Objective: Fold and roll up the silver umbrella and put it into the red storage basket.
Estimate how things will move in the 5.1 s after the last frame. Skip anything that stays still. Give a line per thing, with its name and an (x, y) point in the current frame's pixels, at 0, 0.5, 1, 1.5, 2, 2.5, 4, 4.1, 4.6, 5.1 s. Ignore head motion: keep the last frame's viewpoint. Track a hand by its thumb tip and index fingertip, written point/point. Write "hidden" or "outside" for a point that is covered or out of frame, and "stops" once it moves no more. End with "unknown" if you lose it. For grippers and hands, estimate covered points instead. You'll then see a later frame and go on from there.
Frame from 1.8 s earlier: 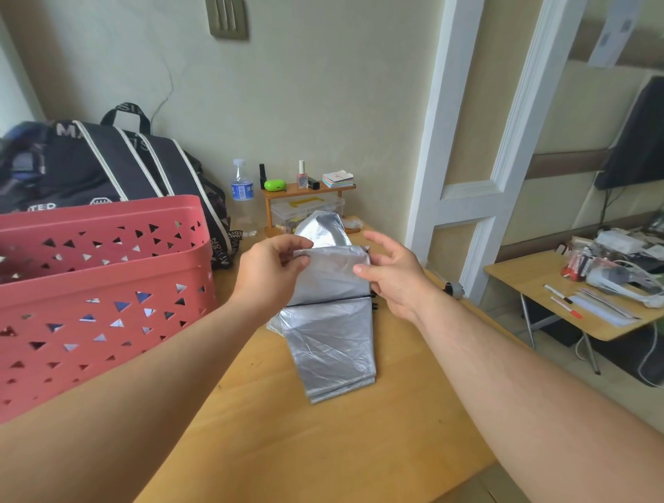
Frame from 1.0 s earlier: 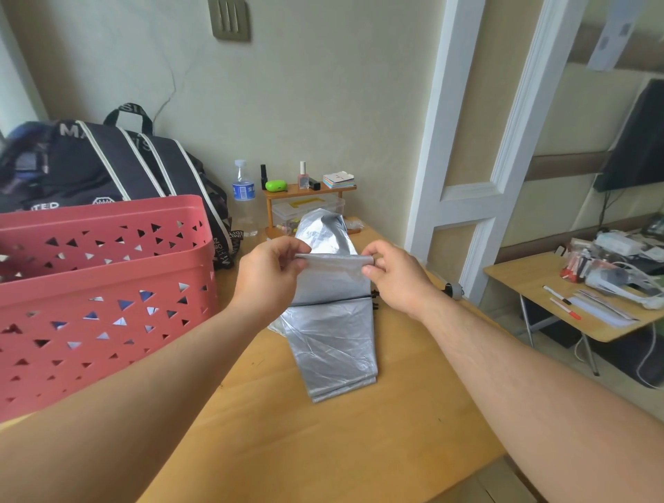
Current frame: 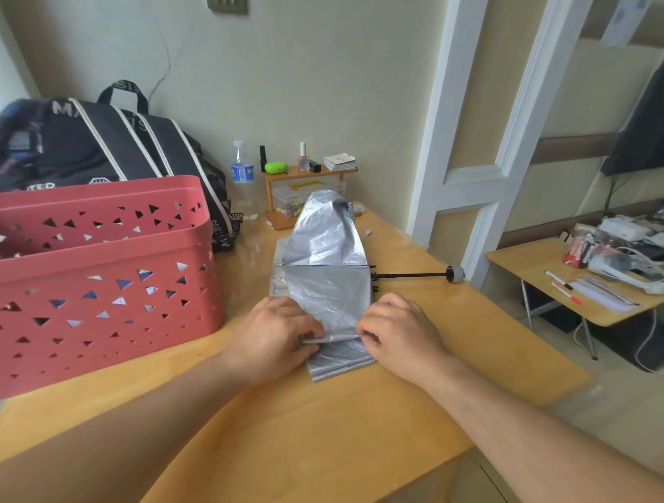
left hand: (315, 351)/(319, 337) (353, 285)/(350, 268) (361, 316)/(350, 284) (371, 335)/(356, 300) (348, 368)/(327, 319) (340, 319)/(333, 294) (310, 200)/(307, 189) (302, 213)/(302, 194) (303, 207)/(308, 216) (316, 241)/(312, 228)
right hand: (366, 337)/(361, 338) (364, 351)/(353, 349) (387, 291)/(373, 283) (382, 278)/(372, 283) (346, 313)/(341, 289) (355, 318)/(352, 293) (351, 311)/(355, 288) (351, 313)/(353, 290) (351, 293)/(351, 299) (343, 235)/(330, 238)

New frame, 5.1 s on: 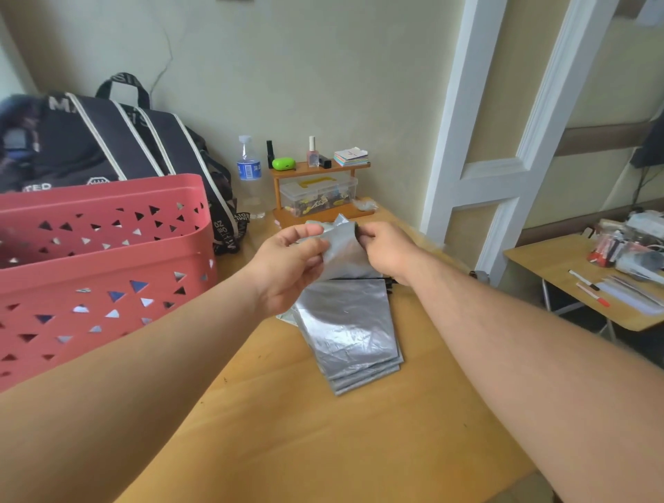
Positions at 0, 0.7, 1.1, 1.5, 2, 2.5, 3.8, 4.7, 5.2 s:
silver folding umbrella: (344, 290) (346, 299) (347, 295) (342, 291) (344, 298) (342, 295) (345, 292) (357, 284) (348, 281)
left hand: (327, 245)/(323, 232) (338, 255)/(336, 245) (315, 240)/(313, 228) (318, 228)/(310, 200) (319, 236)/(312, 216) (326, 236)/(322, 232) (333, 240)/(328, 237) (357, 278)/(356, 264) (372, 308)/(364, 281)
right hand: (357, 238)/(342, 240) (351, 264)/(340, 248) (374, 254)/(380, 240) (369, 247)/(381, 243) (367, 247)/(371, 223) (376, 264)/(372, 218) (388, 238)/(375, 234) (383, 337)/(373, 334) (376, 356)/(378, 366)

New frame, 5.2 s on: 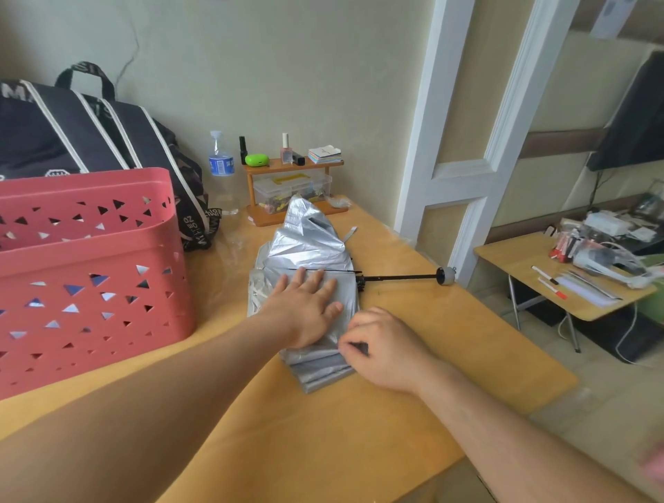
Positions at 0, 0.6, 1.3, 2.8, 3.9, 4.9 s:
left hand: (339, 300)/(334, 275) (352, 326)/(340, 288) (336, 328)/(328, 330) (308, 331)/(296, 291) (315, 352)/(314, 275) (287, 222)/(285, 204)
right hand: (342, 345)/(344, 355) (358, 290)/(358, 286) (360, 292)/(360, 289) (343, 327)/(342, 295) (317, 325)/(330, 292) (318, 325)/(330, 292)

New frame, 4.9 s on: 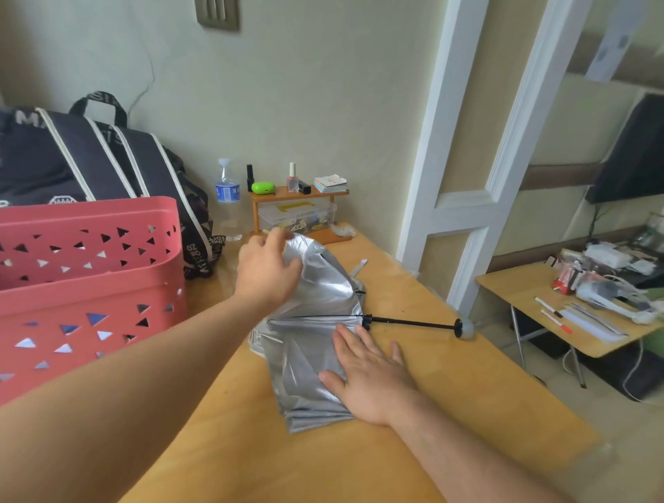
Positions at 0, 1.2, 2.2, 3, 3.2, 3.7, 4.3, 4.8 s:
left hand: (294, 256)/(292, 237) (321, 258)/(315, 243) (310, 289)/(304, 287) (338, 339)/(342, 309) (340, 366)/(333, 328) (352, 388)/(345, 348) (339, 352)/(347, 331) (317, 403)/(299, 341)
right hand: (323, 366)/(335, 328) (359, 319)/(353, 332) (357, 289)/(348, 265) (350, 406)/(328, 404) (357, 412)/(337, 416) (342, 342)/(332, 337) (344, 356)/(338, 346) (353, 353)/(355, 365)

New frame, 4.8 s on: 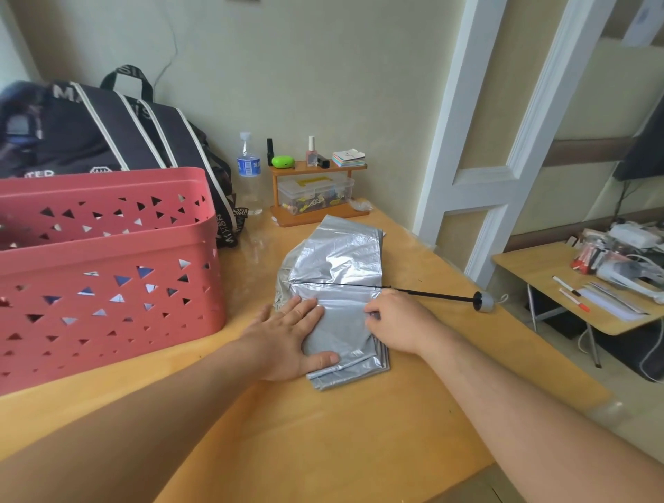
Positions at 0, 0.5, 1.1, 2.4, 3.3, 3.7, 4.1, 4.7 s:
left hand: (339, 356)/(321, 304) (342, 360)/(319, 302) (339, 232)/(314, 210) (340, 220)/(334, 220) (343, 223)/(340, 221) (340, 228)/(338, 227) (338, 247)/(333, 231) (326, 248)/(324, 238)
right hand: (372, 315)/(373, 327) (351, 340)/(364, 301) (349, 339)/(363, 301) (348, 342)/(357, 303) (353, 335)/(359, 304) (377, 263)/(385, 225) (379, 235)/(386, 230) (386, 253)/(385, 243)

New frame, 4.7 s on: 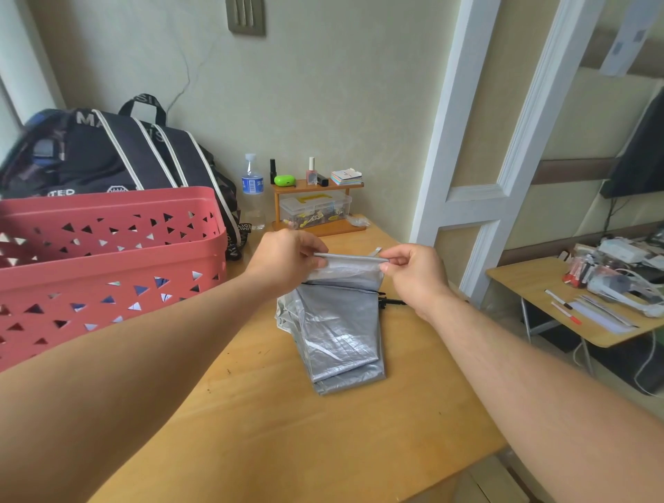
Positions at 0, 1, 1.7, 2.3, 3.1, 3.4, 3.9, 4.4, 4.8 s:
silver folding umbrella: (338, 297) (349, 309) (336, 312) (340, 312) (334, 310) (331, 310) (331, 307) (333, 306) (337, 305)
left hand: (325, 261)/(324, 252) (344, 313)/(336, 319) (365, 370)/(345, 326) (343, 354)/(321, 314) (337, 341)/(312, 327) (325, 264)/(310, 254) (347, 260)/(345, 238) (336, 219)/(331, 203) (327, 246)/(309, 219)
right hand: (381, 266)/(380, 257) (366, 361)/(361, 363) (358, 335)/(360, 324) (365, 346)/(363, 326) (338, 357)/(352, 317) (339, 356)/(350, 317) (339, 356)/(349, 317) (338, 357)/(350, 317) (355, 327)/(360, 302)

